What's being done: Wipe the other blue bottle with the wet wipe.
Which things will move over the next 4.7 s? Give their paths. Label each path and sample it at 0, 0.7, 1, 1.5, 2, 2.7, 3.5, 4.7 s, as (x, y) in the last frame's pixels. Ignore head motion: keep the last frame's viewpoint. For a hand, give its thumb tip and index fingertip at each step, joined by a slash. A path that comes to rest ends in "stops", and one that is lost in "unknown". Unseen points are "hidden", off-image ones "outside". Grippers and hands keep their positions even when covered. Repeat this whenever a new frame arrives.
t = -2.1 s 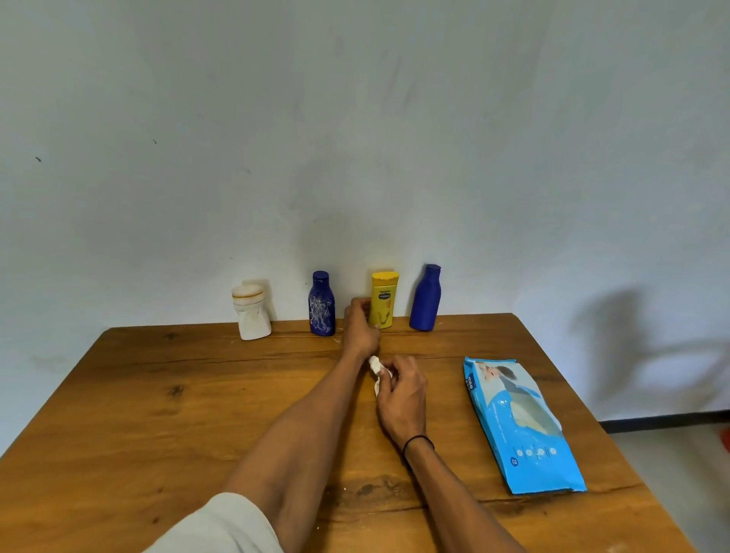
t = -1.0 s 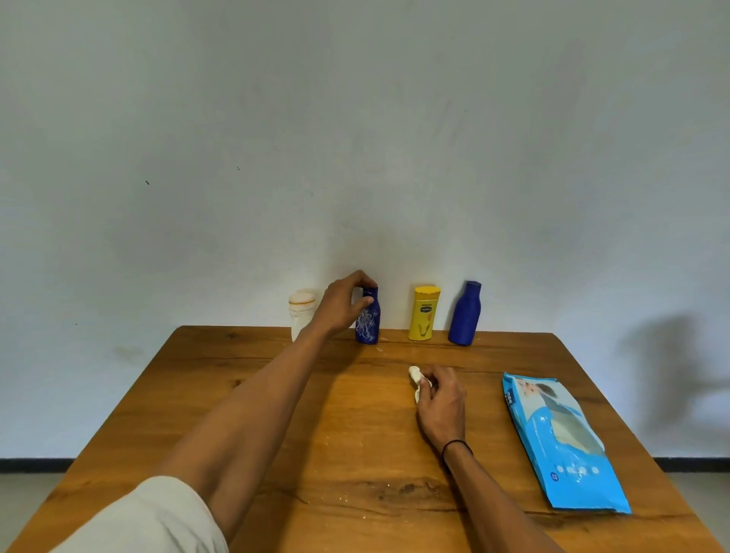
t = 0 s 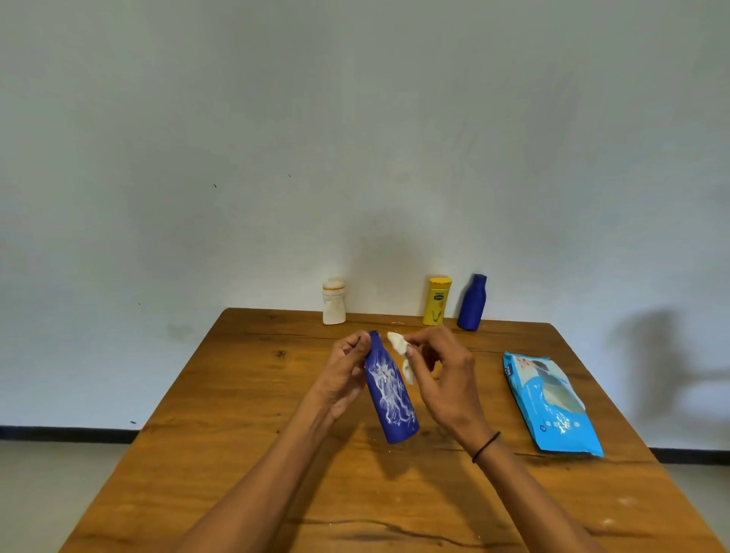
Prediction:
blue lotion bottle: (389, 390) (381, 406) (379, 403) (389, 413) (398, 425) (401, 434) (392, 422) (398, 413)
crumpled white wet wipe: (401, 350) (374, 384) (376, 394) (380, 393) (390, 392) (394, 394) (388, 440) (389, 426)
left hand: (377, 339)/(386, 346) (373, 341)/(390, 354) (375, 339)/(387, 354) (398, 344)/(398, 359) (413, 361)/(396, 377) (414, 367)/(406, 379) (399, 354)/(399, 374) (400, 346)/(404, 368)
right hand: (408, 349)/(406, 342) (383, 384)/(379, 372) (386, 395)/(381, 381) (393, 395)/(383, 375) (398, 400)/(391, 385) (404, 397)/(397, 378) (406, 431)/(392, 413) (400, 420)/(390, 401)

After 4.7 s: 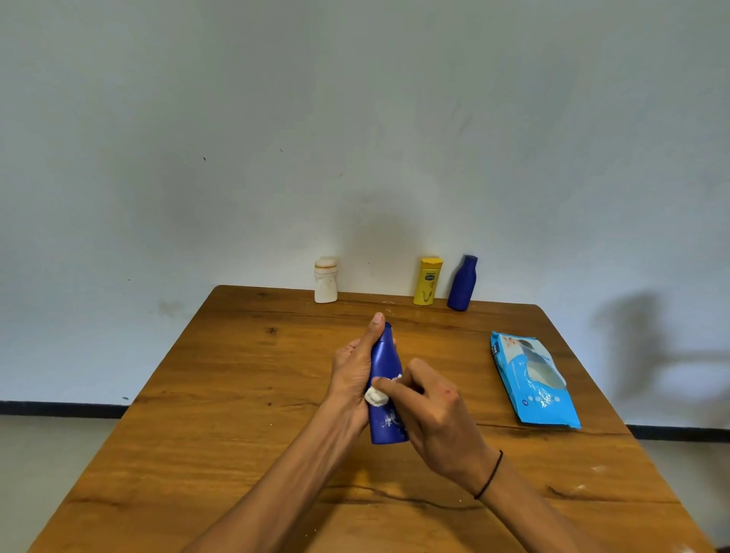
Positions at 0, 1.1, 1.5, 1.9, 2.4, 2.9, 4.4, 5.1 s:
blue lotion bottle: (387, 385) (370, 380) (369, 375) (372, 375) (364, 369) (366, 374) (368, 377) (366, 367)
crumpled white wet wipe: (376, 396) (375, 429) (375, 419) (380, 390) (380, 421) (380, 408) (375, 392) (401, 397)
left hand: (389, 321)/(393, 343) (370, 315)/(379, 335) (364, 310)/(379, 330) (367, 307)/(382, 325) (355, 305)/(373, 320) (358, 310)/(377, 322) (358, 311)/(376, 324) (340, 311)/(359, 324)
right hand: (387, 390)/(378, 372) (391, 420)/(372, 408) (393, 408)/(376, 395) (399, 381)/(384, 368) (402, 408)/(381, 397) (399, 397)/(383, 387) (390, 384)/(378, 372) (376, 405)/(391, 388)

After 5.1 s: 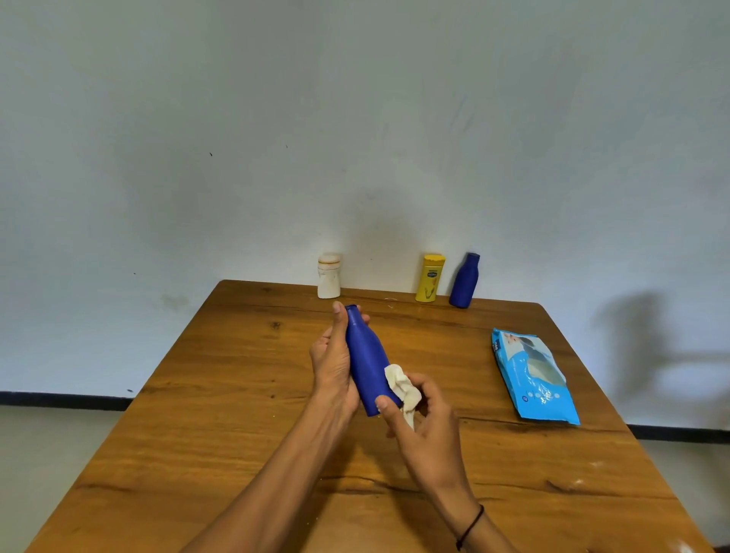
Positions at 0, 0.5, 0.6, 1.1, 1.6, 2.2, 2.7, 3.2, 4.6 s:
blue lotion bottle: (368, 360) (375, 346) (371, 348) (379, 363) (385, 369) (390, 371) (388, 372) (386, 365) (379, 361)
crumpled white wet wipe: (403, 390) (403, 386) (393, 380) (404, 362) (405, 330) (382, 345) (378, 359) stops
left hand: (343, 305)/(362, 319) (382, 342)/(389, 341) (386, 348)/(382, 341) (376, 360)/(405, 370) (380, 369)/(402, 383) (393, 372)/(398, 357) (395, 376)/(400, 359) (396, 373)/(389, 338) (391, 405)/(387, 342)
right hand: (378, 397)/(393, 380) (394, 386)/(394, 372) (395, 388)/(385, 372) (417, 351)/(403, 342) (413, 338)/(410, 308) (394, 352)/(392, 342) (387, 358)/(378, 348) (387, 362)/(374, 352) (393, 365)/(378, 346)

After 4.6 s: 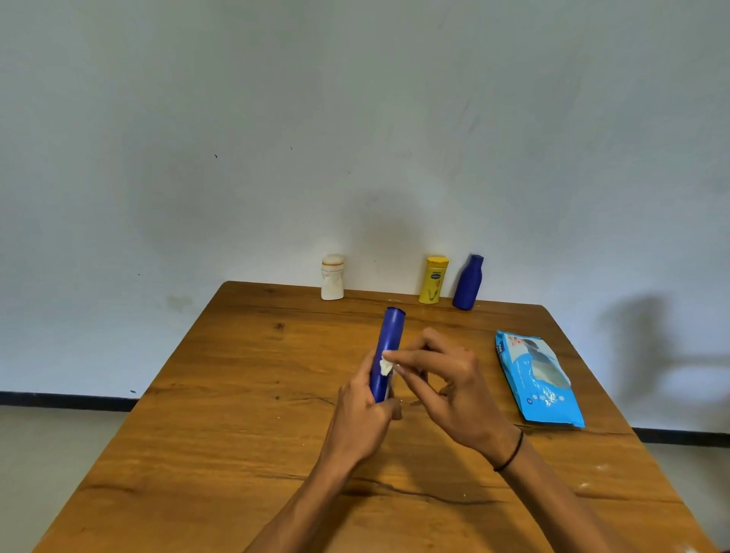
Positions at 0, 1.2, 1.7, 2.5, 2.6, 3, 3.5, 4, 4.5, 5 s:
blue lotion bottle: (384, 363) (387, 374) (390, 377) (389, 378) (390, 375) (383, 372) (384, 379) stops
crumpled white wet wipe: (386, 365) (393, 331) (394, 328) (397, 322) (406, 315) (388, 358) (386, 335) (391, 326) (377, 362) (377, 349)
left hand: (397, 407)/(392, 344) (401, 425)/(405, 377) (401, 385)/(402, 387) (387, 373)/(385, 346) (383, 371)/(387, 347) (404, 383)/(395, 348) (398, 389)/(403, 373) (397, 389)/(405, 376) (389, 388)/(405, 396) (361, 364)/(416, 382)
right hand: (399, 367)/(384, 348) (407, 337)/(398, 316) (409, 333)/(403, 310) (410, 327)/(407, 306) (419, 321)/(418, 301) (403, 357)/(396, 341) (401, 335)/(393, 320) (408, 328)/(402, 309) (395, 365)/(386, 349) (394, 357)/(387, 339)

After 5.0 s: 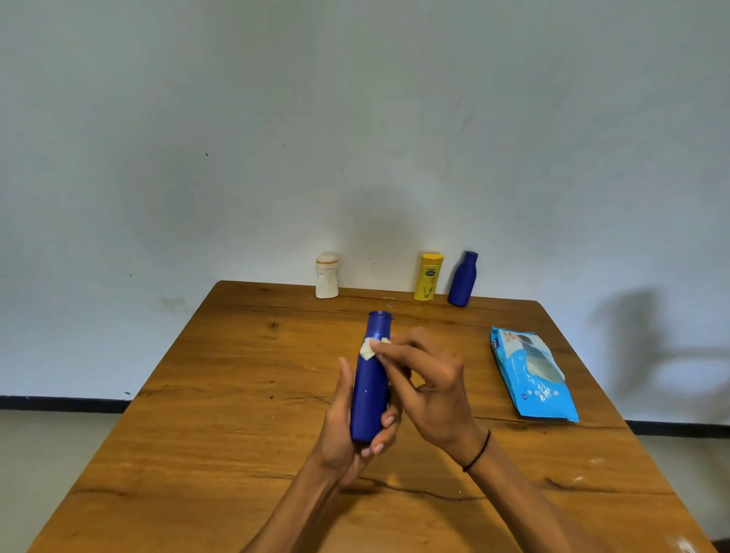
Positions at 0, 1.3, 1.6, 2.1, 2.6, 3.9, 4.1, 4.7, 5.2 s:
blue lotion bottle: (372, 379) (367, 372) (362, 373) (364, 366) (363, 366) (374, 371) (369, 367) (374, 377) (370, 376)
crumpled white wet wipe: (371, 348) (369, 428) (394, 418) (394, 390) (375, 393) (376, 376) (365, 389) (368, 352) (370, 338)
left hand: (354, 362)/(410, 379) (371, 364)/(395, 354) (359, 357)/(391, 357) (363, 354)/(390, 358) (354, 354)/(389, 360) (365, 357)/(394, 353) (354, 358)/(396, 361) (361, 363)/(392, 366) (355, 365)/(393, 366)
right hand: (388, 355)/(380, 337) (379, 419)/(366, 421) (402, 405)/(385, 409) (392, 388)/(391, 379) (403, 404)/(369, 369) (390, 379)/(381, 365) (380, 395)/(370, 381) (378, 365)/(375, 353) (382, 345)/(377, 339)

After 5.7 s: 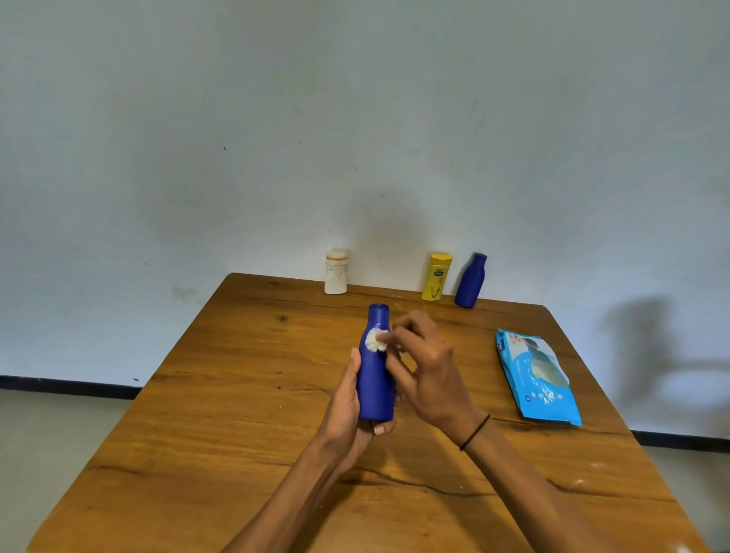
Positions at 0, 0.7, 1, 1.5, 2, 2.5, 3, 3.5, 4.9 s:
blue lotion bottle: (376, 364) (375, 357) (366, 347) (373, 351) (379, 357) (368, 351) (380, 357) (369, 346) (387, 358)
crumpled white wet wipe: (376, 340) (383, 336) (374, 376) (379, 350) (386, 364) (374, 362) (387, 317) (371, 387) (391, 318)
left hand: (361, 352)/(395, 352) (357, 345)/(384, 343) (350, 337)/(378, 341) (360, 345)/(391, 344) (361, 350)/(382, 348) (359, 332)/(368, 330) (369, 341)/(399, 353) (358, 326)/(387, 328) (375, 344)/(401, 348)
right hand: (386, 350)/(383, 342) (394, 346)/(389, 337) (387, 382)/(378, 372) (390, 357)/(382, 349) (398, 371)/(387, 362) (387, 367)/(376, 358) (397, 327)/(392, 313) (386, 389)/(373, 376) (398, 327)/(397, 320)

